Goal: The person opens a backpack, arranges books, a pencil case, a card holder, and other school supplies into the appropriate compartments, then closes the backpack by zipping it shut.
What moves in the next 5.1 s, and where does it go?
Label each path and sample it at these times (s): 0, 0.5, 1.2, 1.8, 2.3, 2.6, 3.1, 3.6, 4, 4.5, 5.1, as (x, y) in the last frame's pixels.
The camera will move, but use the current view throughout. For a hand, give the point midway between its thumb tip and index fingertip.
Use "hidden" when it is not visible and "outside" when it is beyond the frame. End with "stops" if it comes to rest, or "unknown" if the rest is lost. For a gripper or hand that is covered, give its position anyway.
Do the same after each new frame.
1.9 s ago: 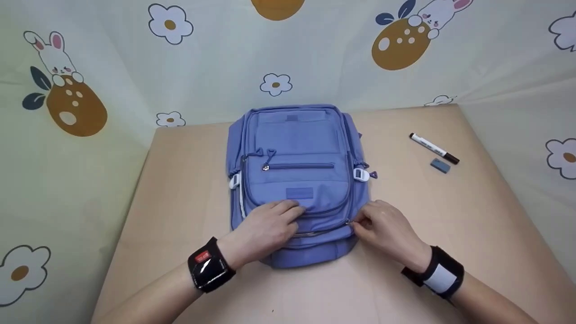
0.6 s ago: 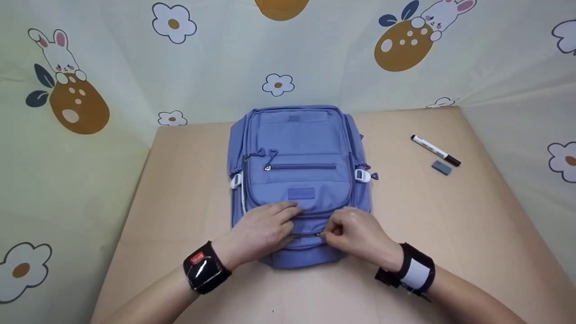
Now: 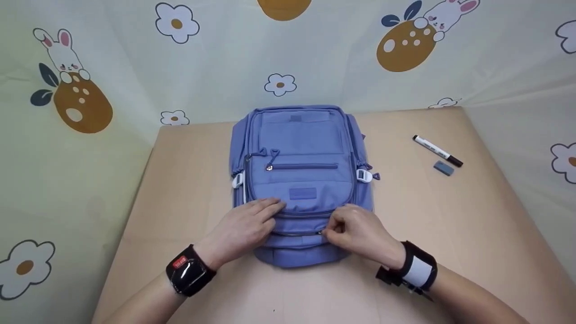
left hand: (263, 227) (263, 227) (265, 228) (265, 229) (263, 230) (261, 230) (298, 243) (292, 241) (289, 242) (287, 234) (279, 237)
right hand: (324, 236) (303, 237) (297, 240) (299, 239) (332, 227) (330, 227) (331, 222) stops

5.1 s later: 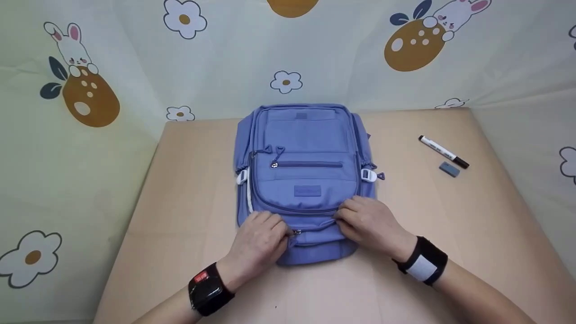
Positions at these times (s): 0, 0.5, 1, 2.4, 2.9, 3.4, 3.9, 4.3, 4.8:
left hand: (283, 234) (254, 229) (252, 229) (235, 215) (235, 215) (235, 212) (234, 192) (234, 187) (235, 187)
right hand: (335, 220) (336, 221) (315, 228) (309, 227) (294, 231) (292, 226) (293, 226) (291, 228) (279, 226)

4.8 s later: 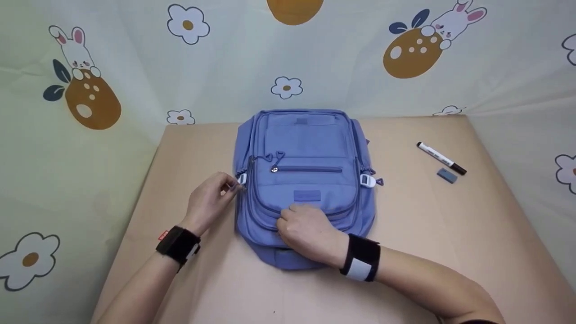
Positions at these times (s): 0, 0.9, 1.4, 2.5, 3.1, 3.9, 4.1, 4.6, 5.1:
left hand: (235, 191) (238, 161) (238, 163) (252, 162) (247, 170) (244, 188) (244, 187) (244, 191) (251, 213)
right hand: (280, 230) (282, 230) (281, 231) (286, 217) (299, 214) (308, 215) (322, 214) (332, 214) (333, 214)

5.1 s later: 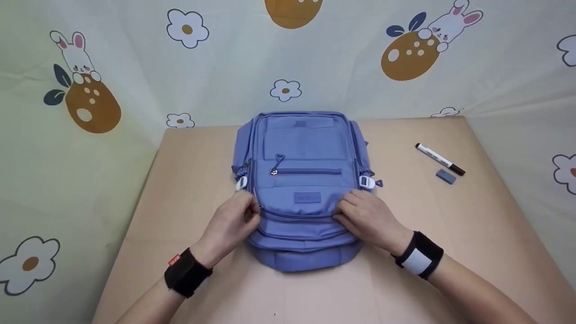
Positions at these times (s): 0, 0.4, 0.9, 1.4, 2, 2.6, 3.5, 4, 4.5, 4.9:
left hand: (251, 215) (254, 218) (253, 219) (277, 228) (282, 228) (301, 230) (289, 218) stops
right hand: (333, 216) (337, 215) (346, 211) (347, 210) (354, 203) (350, 203) (351, 204) (322, 232) (333, 224) (354, 215)

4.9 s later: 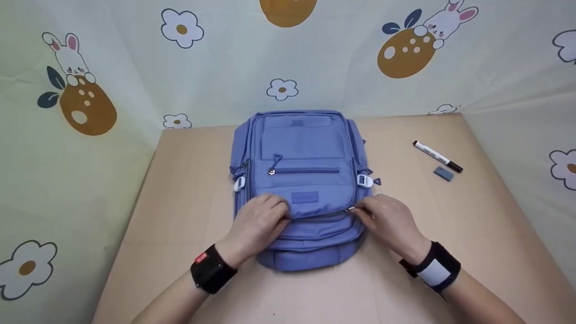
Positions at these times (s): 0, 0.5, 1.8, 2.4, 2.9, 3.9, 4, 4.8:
left hand: (285, 219) (318, 218) (317, 214) (317, 216) (318, 215) (318, 216) (318, 217) (277, 207)
right hand: (352, 213) (352, 213) (358, 198) (358, 181) (354, 163) (338, 211) (338, 211) (342, 208)

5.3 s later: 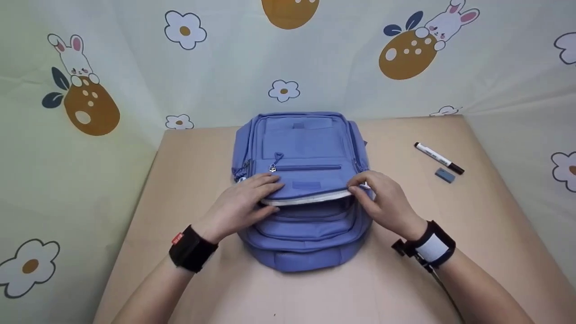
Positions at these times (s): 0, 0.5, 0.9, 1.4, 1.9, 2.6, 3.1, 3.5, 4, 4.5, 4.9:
small blue-gray eraser: (445, 176) (445, 176) (445, 176) (443, 175) (442, 174) (375, 173) (303, 186) stops
left hand: (277, 198) (269, 175) (262, 159) stops
right hand: (349, 190) (352, 163) (365, 156) (433, 171) (440, 179) (375, 177) (301, 190) (300, 191) (372, 174) (445, 163) (442, 165)

